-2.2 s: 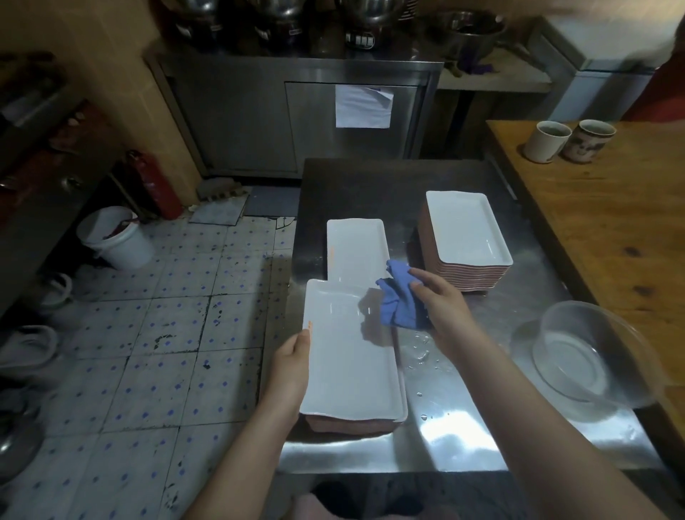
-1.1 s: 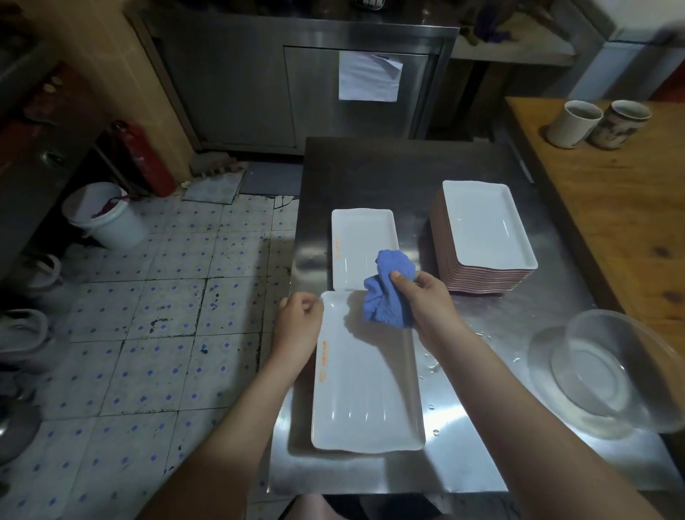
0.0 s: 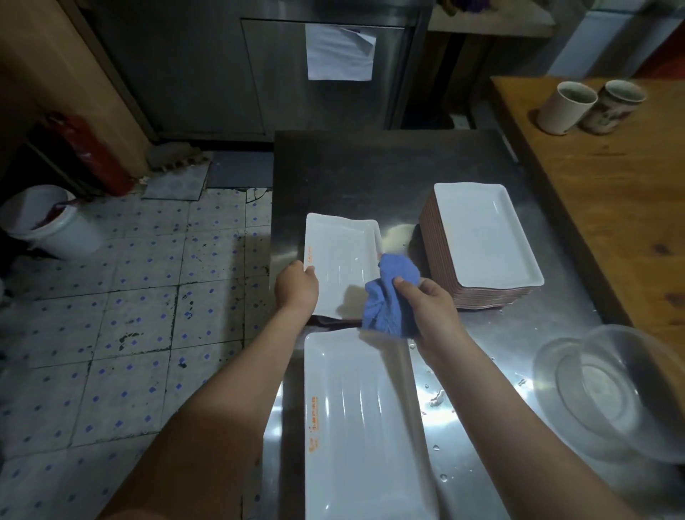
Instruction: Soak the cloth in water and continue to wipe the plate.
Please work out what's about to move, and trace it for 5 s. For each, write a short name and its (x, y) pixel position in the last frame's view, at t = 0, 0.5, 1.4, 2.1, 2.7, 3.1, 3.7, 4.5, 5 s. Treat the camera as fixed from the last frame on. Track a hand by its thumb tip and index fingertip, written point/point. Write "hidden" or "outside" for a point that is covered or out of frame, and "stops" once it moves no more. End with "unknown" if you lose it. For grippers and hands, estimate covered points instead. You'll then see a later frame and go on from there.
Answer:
blue cloth: (390, 296) (415, 269) (574, 339) outside outside outside outside (346, 344) (343, 244)
white rectangular plate: (342, 266) (341, 242) (467, 318) (667, 335) outside outside (604, 339) (358, 322) (373, 340)
left hand: (306, 264)/(306, 275) (298, 246)/(303, 255) (410, 307)/(425, 309) (630, 332)/(617, 329) (682, 336)/(662, 330) (678, 337)/(651, 328) (571, 332)/(566, 325) (291, 316)/(310, 298) (299, 324)/(335, 332)
right hand: (394, 279)/(396, 288) (416, 252)/(417, 258) (580, 321)/(569, 317) outside outside outside outside (354, 326)/(348, 328) (350, 260)/(347, 210)

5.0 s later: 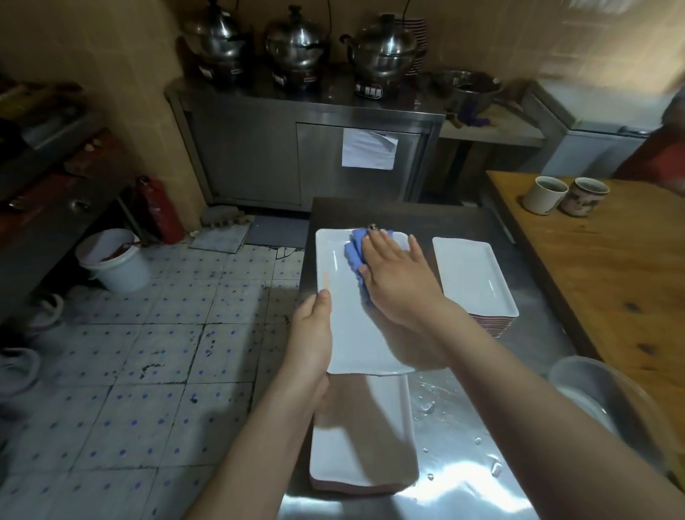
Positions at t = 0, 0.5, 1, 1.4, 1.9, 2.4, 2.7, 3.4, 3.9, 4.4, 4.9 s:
blue cloth: (359, 252) (381, 253) (390, 258) (379, 279) (352, 290) (385, 257) (370, 275) (394, 286) (390, 287) (349, 318) (401, 290)
white rectangular plate: (372, 301) (381, 297) (388, 297) (375, 292) (388, 316) (384, 299) (381, 299) (381, 299) (378, 301) (382, 289) (388, 308)
left hand: (327, 289)/(349, 294) (339, 284)/(362, 293) (347, 280)/(367, 289) (336, 274)/(354, 286) (340, 289)/(360, 297) (337, 279)/(357, 290) (340, 283)/(362, 289) (341, 279)/(359, 289) (335, 283)/(356, 295) (335, 282)/(357, 290) (341, 289)/(363, 299)
right hand: (362, 260)/(363, 232) (388, 254)/(390, 233) (395, 259)/(397, 238) (382, 278)/(385, 254) (355, 294)/(351, 264) (391, 261)/(390, 234) (372, 278)/(381, 252) (405, 294)/(406, 262) (398, 294)/(402, 262) (355, 330)/(358, 287) (412, 298)/(415, 261)

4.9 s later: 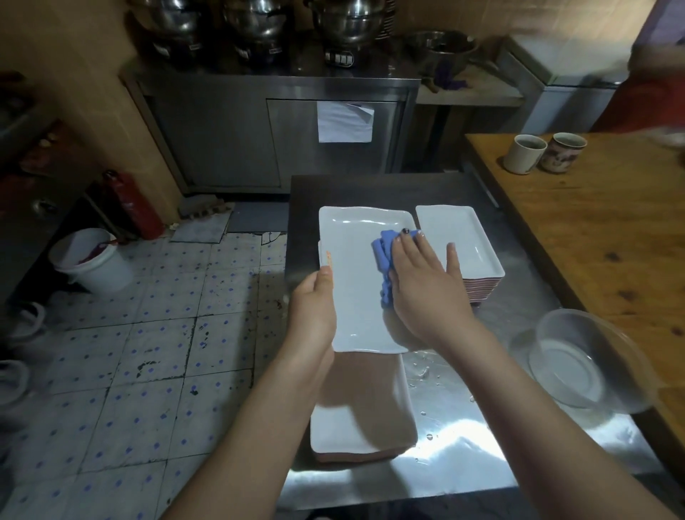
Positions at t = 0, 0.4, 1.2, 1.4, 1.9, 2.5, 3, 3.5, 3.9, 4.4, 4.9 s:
blue cloth: (385, 259) (383, 267) (393, 274) (403, 271) (401, 305) (388, 321) (378, 286) (379, 272) (387, 265) (382, 221) (387, 257)
white rectangular plate: (375, 280) (371, 276) (370, 307) (367, 320) (360, 374) (361, 377) (349, 369) stops
white rectangular plate: hidden hidden hidden (367, 272) (367, 272) (367, 272) (367, 272) (342, 212) (345, 191) (338, 107) (496, 132)
left hand: (324, 264)/(347, 272) (318, 258)/(341, 268) (319, 287)/(344, 295) (314, 299)/(340, 310) (313, 352)/(333, 364) (318, 371)/(316, 368) (311, 283)/(315, 291) (328, 279)/(321, 282) (324, 269)/(321, 270) (323, 214)/(331, 217) (342, 239)/(351, 241)
right hand: (398, 267)/(398, 229) (395, 269)/(393, 235) (391, 262)/(389, 283) (411, 278)/(402, 258) (411, 297)/(412, 280) (385, 312)/(383, 315) (382, 273)/(380, 279) (382, 261)/(381, 267) (389, 255)/(387, 260) (380, 206)/(381, 207) (389, 243)/(403, 204)

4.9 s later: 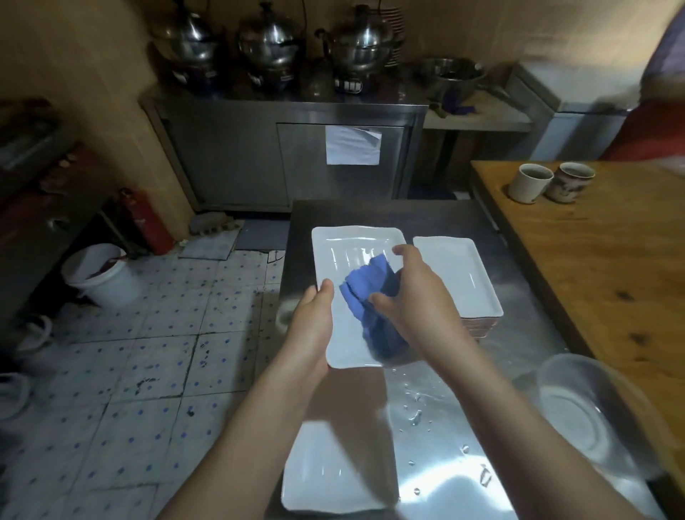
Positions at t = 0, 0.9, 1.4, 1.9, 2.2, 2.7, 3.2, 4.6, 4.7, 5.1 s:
blue cloth: (371, 300) (432, 307) (433, 314) (434, 348) (402, 316) (460, 314) (431, 378) (456, 330) (455, 325) (453, 331)
white rectangular plate: (366, 295) hidden outside outside outside outside (614, 465) (538, 415) (531, 410) (520, 409)
left hand: (326, 280)/(337, 280) (412, 361)/(437, 367) (393, 359)/(413, 359) (393, 339)/(409, 343) (413, 351)/(430, 348) (420, 349)/(440, 351) (414, 350)/(436, 351) (406, 342)/(421, 345) (403, 341)/(418, 343) (402, 347)/(419, 353)
right hand: (373, 286)/(390, 245) (447, 318)/(434, 272) (443, 320)/(433, 291) (439, 351)/(436, 310) (410, 313)/(397, 273) (470, 318)/(464, 276) (435, 389)/(432, 332) (467, 334)/(460, 299) (468, 330)/(460, 297) (465, 335)/(456, 305)

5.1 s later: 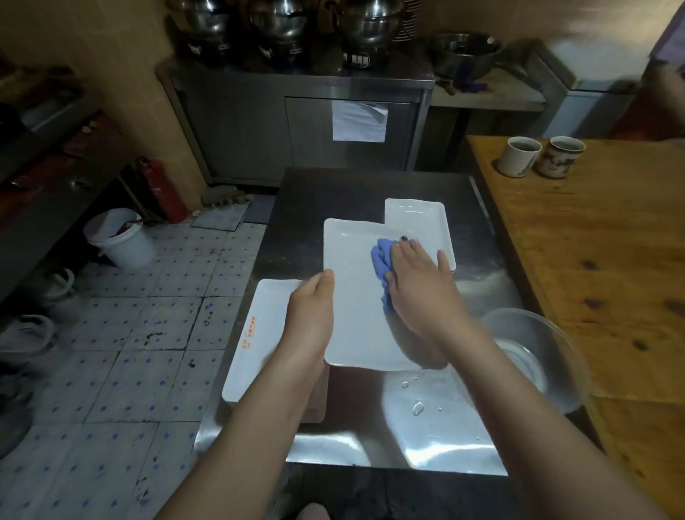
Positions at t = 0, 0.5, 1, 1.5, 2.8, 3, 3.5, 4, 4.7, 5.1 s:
blue cloth: (383, 266) (376, 286) (366, 263) (347, 285) (403, 277) (429, 264) (453, 255) (460, 247) (396, 249) (383, 280)
white rectangular plate: (381, 295) (360, 287) (316, 307) (287, 335) (272, 337) stops
white rectangular plate: (421, 229) (421, 229) (421, 229) (421, 229) (421, 229) (421, 229) (415, 233) (410, 230) (402, 242) (384, 269)
left hand: (322, 266)/(341, 275) (312, 265)/(330, 271) (264, 286)/(289, 296) (250, 310)/(255, 328) (337, 245)/(337, 244) (380, 225)/(377, 236) (388, 233)/(388, 235) (373, 224)/(373, 233) (366, 227)/(365, 237) (344, 254)/(347, 259)
right hand: (391, 267)/(390, 244) (383, 283)/(384, 261) (372, 260)/(370, 240) (339, 278)/(353, 260) (398, 260)/(416, 249) (425, 246)/(444, 238) (452, 240)/(461, 231) (461, 230)/(469, 221) (396, 225)/(406, 197) (393, 251)/(413, 211)

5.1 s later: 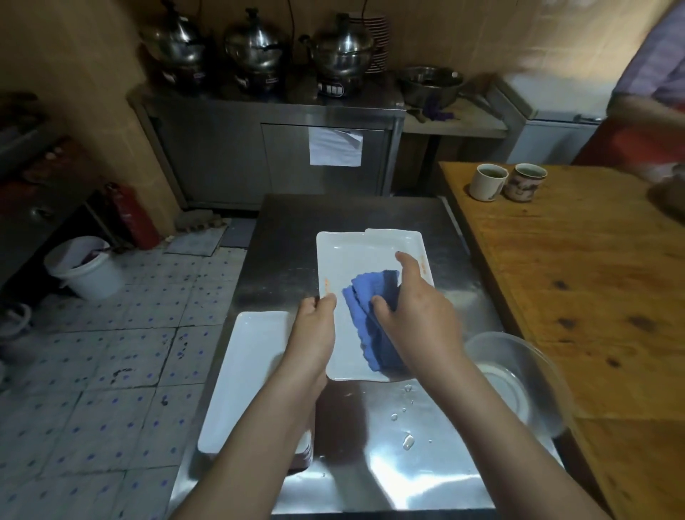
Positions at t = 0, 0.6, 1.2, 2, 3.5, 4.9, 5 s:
blue cloth: (369, 316) (349, 303) (388, 313) (388, 299) (370, 332) (375, 316) (363, 339)
white rectangular plate: (370, 305) (391, 321) (377, 302) (381, 314) (361, 303) (369, 322) (361, 321)
left hand: (329, 290)/(332, 294) (341, 288)/(367, 297) (337, 272)/(357, 288) (342, 285)/(362, 302) (316, 277)/(320, 270) (326, 295)/(341, 287) (318, 291)/(327, 281)
right hand: (378, 286)/(396, 246) (350, 314)/(342, 275) (397, 330)/(388, 286) (390, 302)/(391, 272) (382, 349)/(373, 300) (378, 320)/(374, 298) (369, 349)/(362, 318)

